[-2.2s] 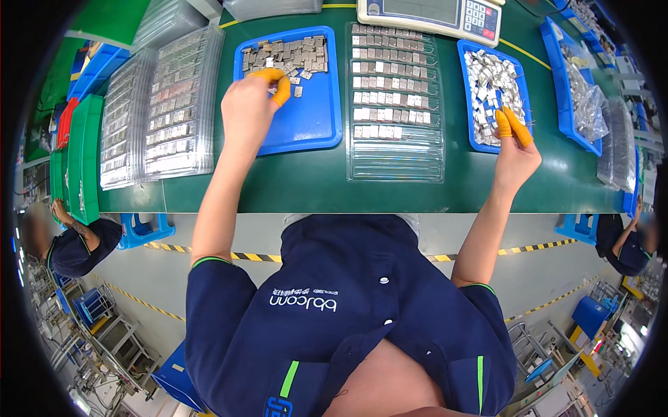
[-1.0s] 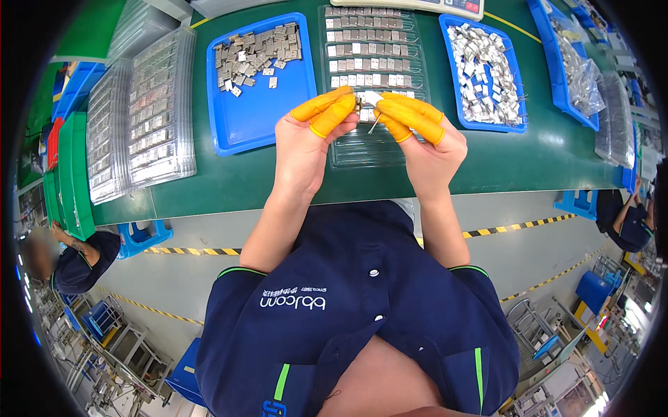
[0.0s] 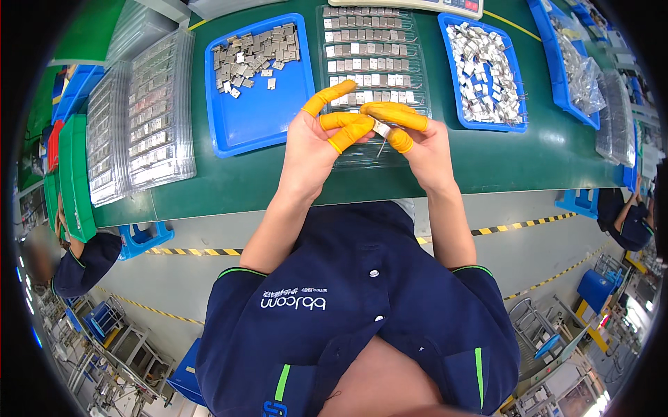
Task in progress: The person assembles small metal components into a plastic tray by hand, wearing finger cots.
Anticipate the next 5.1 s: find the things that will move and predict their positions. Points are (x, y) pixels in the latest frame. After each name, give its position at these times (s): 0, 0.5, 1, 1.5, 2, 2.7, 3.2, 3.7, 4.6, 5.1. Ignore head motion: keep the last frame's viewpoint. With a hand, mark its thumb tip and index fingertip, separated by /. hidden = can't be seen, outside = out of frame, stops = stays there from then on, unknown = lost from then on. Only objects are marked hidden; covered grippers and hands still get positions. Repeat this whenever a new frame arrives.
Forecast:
small metal shell: (377, 125) (375, 150) (395, 120) (373, 128) (386, 135) (387, 115) stops
white insert with wire: (383, 130) (379, 155) hidden hidden hidden hidden hidden hidden hidden hidden
small metal shell: (271, 83) (271, 83) (271, 83) (271, 83) (271, 83) (271, 83) (273, 82) (297, 73) (372, 96) (377, 104)
white insert with wire: hidden hidden hidden hidden hidden hidden hidden (483, 95) (380, 97) (389, 100)
left hand: (363, 123)/(355, 89) (366, 152)/(368, 99) (362, 124)/(354, 102) (367, 141)/(370, 132) (377, 139)/(381, 132) (298, 113)/(299, 104) (272, 87)/(256, 82) (290, 80)/(287, 68) (368, 110)/(363, 88) (367, 116)/(364, 97)
right hand: (382, 134)/(375, 106) (377, 162)/(367, 133) (389, 134)/(393, 107) (393, 138)/(390, 117) (399, 140)/(400, 127) (404, 122)/(407, 109) (482, 99)/(485, 88) (491, 101)/(491, 91) (394, 107)/(393, 92) (402, 106)/(399, 90)

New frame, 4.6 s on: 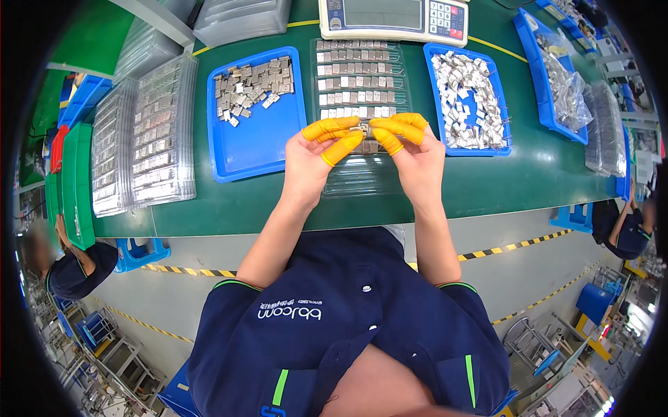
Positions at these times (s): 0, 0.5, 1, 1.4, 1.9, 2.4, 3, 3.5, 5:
small metal shell: (358, 128) (363, 135) (364, 137) (370, 158) (390, 134) (362, 140) (384, 149) (381, 144) (383, 143)
white insert with wire: (366, 128) (375, 131) (374, 135) (374, 159) hidden hidden hidden hidden hidden
left hand: (355, 141)/(351, 120) (355, 147)/(352, 128) (355, 147)/(353, 128) (359, 165)/(361, 146) (354, 137)/(355, 130) (361, 153)/(361, 149) (378, 148)/(383, 146) (246, 133)/(254, 131) (258, 109)/(252, 98)
right hand: (379, 137)/(379, 123) (387, 137)/(385, 121) (386, 141)/(384, 126) (378, 159)/(374, 140) (391, 149)/(392, 133) (386, 164)/(378, 141) (395, 152)/(398, 140) (404, 155)/(406, 146) (473, 114)/(476, 98)

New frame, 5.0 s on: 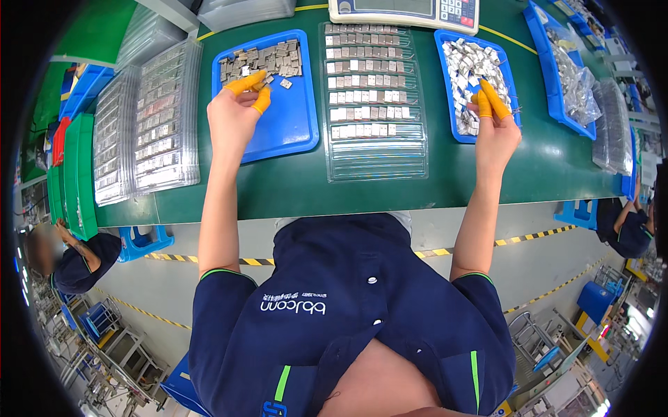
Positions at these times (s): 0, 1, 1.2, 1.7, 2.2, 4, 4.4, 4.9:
small metal shell: (267, 79) (365, 113) (369, 116) (368, 123) (372, 152) (393, 143) (398, 130) (398, 131)
white insert with wire: (476, 85) (371, 118) (382, 114) (377, 120) (378, 157) hidden hidden hidden
left hand: (264, 93)/(258, 82) (358, 130)/(357, 111) (358, 129)/(357, 110) (356, 135)/(354, 117) (361, 146)/(358, 122) (378, 145)/(380, 145) (302, 128)/(307, 130) (277, 109)/(270, 98)
right hand: (483, 102)/(486, 86) (376, 125)/(377, 106) (387, 123)/(388, 105) (385, 130)/(389, 112) (376, 168)/(371, 134) (404, 144)/(407, 133) (415, 138)/(414, 129) (463, 109)/(468, 100)

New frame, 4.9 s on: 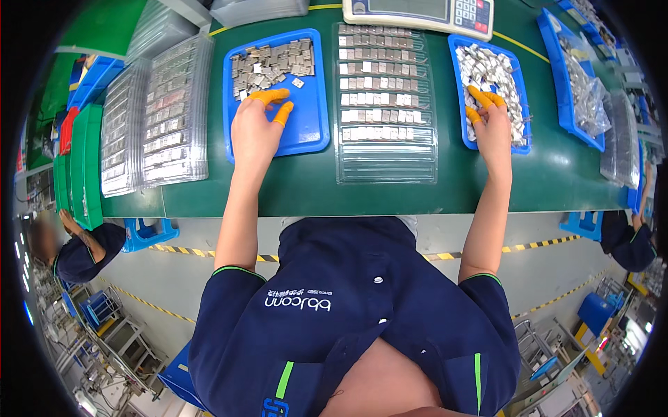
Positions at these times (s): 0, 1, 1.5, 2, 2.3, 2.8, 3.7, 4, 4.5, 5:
small metal shell: (297, 83) (302, 80) (386, 121) (388, 151) (398, 127) (380, 145) (416, 134) (419, 134) (421, 136) (407, 149)
white insert with wire: hidden (466, 100) (393, 123) (390, 155) hidden hidden hidden hidden hidden hidden
left hand: (288, 107)/(281, 96) (303, 86)/(298, 81) (374, 129)/(373, 109) (372, 154)/(377, 134) (367, 125)/(371, 123) (370, 145)/(376, 144) (309, 119)/(313, 133) (272, 118)/(281, 129) (372, 154)/(370, 155) (401, 152)/(404, 151)
right hand: (474, 115)/(479, 106) (471, 114)/(477, 97) (402, 132)/(403, 113) (390, 160)/(385, 142) (399, 140)/(401, 126) (400, 149)/(398, 119) (436, 146)/(434, 136) (451, 140)/(450, 129) (437, 149)/(437, 136) (419, 152)/(423, 144)

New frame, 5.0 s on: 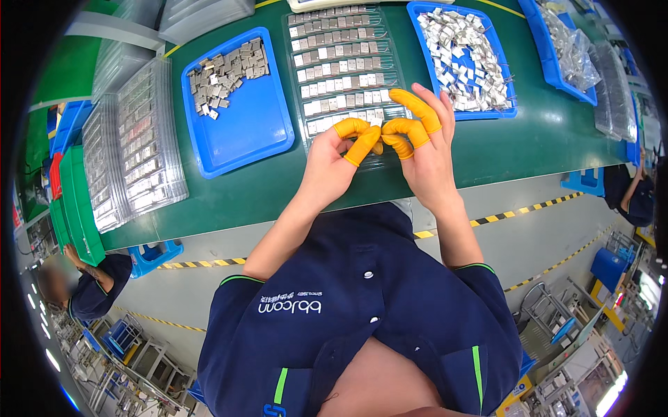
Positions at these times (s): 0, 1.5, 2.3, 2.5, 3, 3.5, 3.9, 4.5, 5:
small metal shell: (380, 131) (375, 149) (389, 128) (382, 129) (388, 116) (384, 117) hidden hidden hidden
left hand: (373, 136)/(378, 134) (366, 159)/(365, 148) (377, 131)/(376, 125) (375, 135)/(375, 128) (275, 125)/(265, 106) (366, 151)/(377, 130) (296, 121)/(298, 102) (230, 103)/(218, 86) (229, 99)/(226, 91)
right hand: (393, 133)/(395, 124) (380, 171)/(382, 158) (408, 145)/(406, 128) (402, 136)/(403, 124) (411, 125)/(408, 117) (417, 129)/(415, 112) (441, 101)/(444, 81) (449, 81)/(449, 70) (467, 67)/(487, 65)

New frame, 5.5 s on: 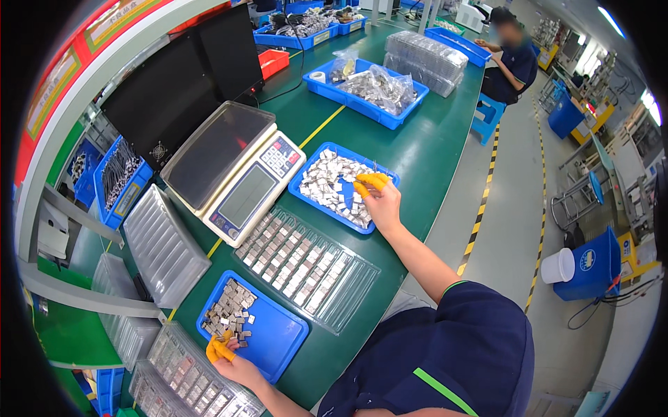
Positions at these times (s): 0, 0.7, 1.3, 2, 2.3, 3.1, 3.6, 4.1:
small metal shell: hidden hidden (265, 314) (302, 321) (310, 305) (318, 310) (334, 320) (332, 317)
white insert with wire: hidden hidden (356, 174) (358, 253) (321, 297) (324, 302) (338, 317) (336, 316)
left hand: (218, 343)/(217, 337) (219, 344)/(213, 334) (261, 324)/(253, 314) (303, 329)/(291, 320) (312, 316)/(302, 308) (320, 320)/(311, 311) (328, 328)/(321, 319) (334, 324)/(326, 317)
right hand: (357, 187)/(360, 177) (355, 191)/(357, 180) (359, 182)/(361, 169) (365, 256)/(362, 249) (332, 296)/(324, 288) (334, 298)/(325, 291) (339, 315)/(331, 309) (342, 320)/(331, 313)

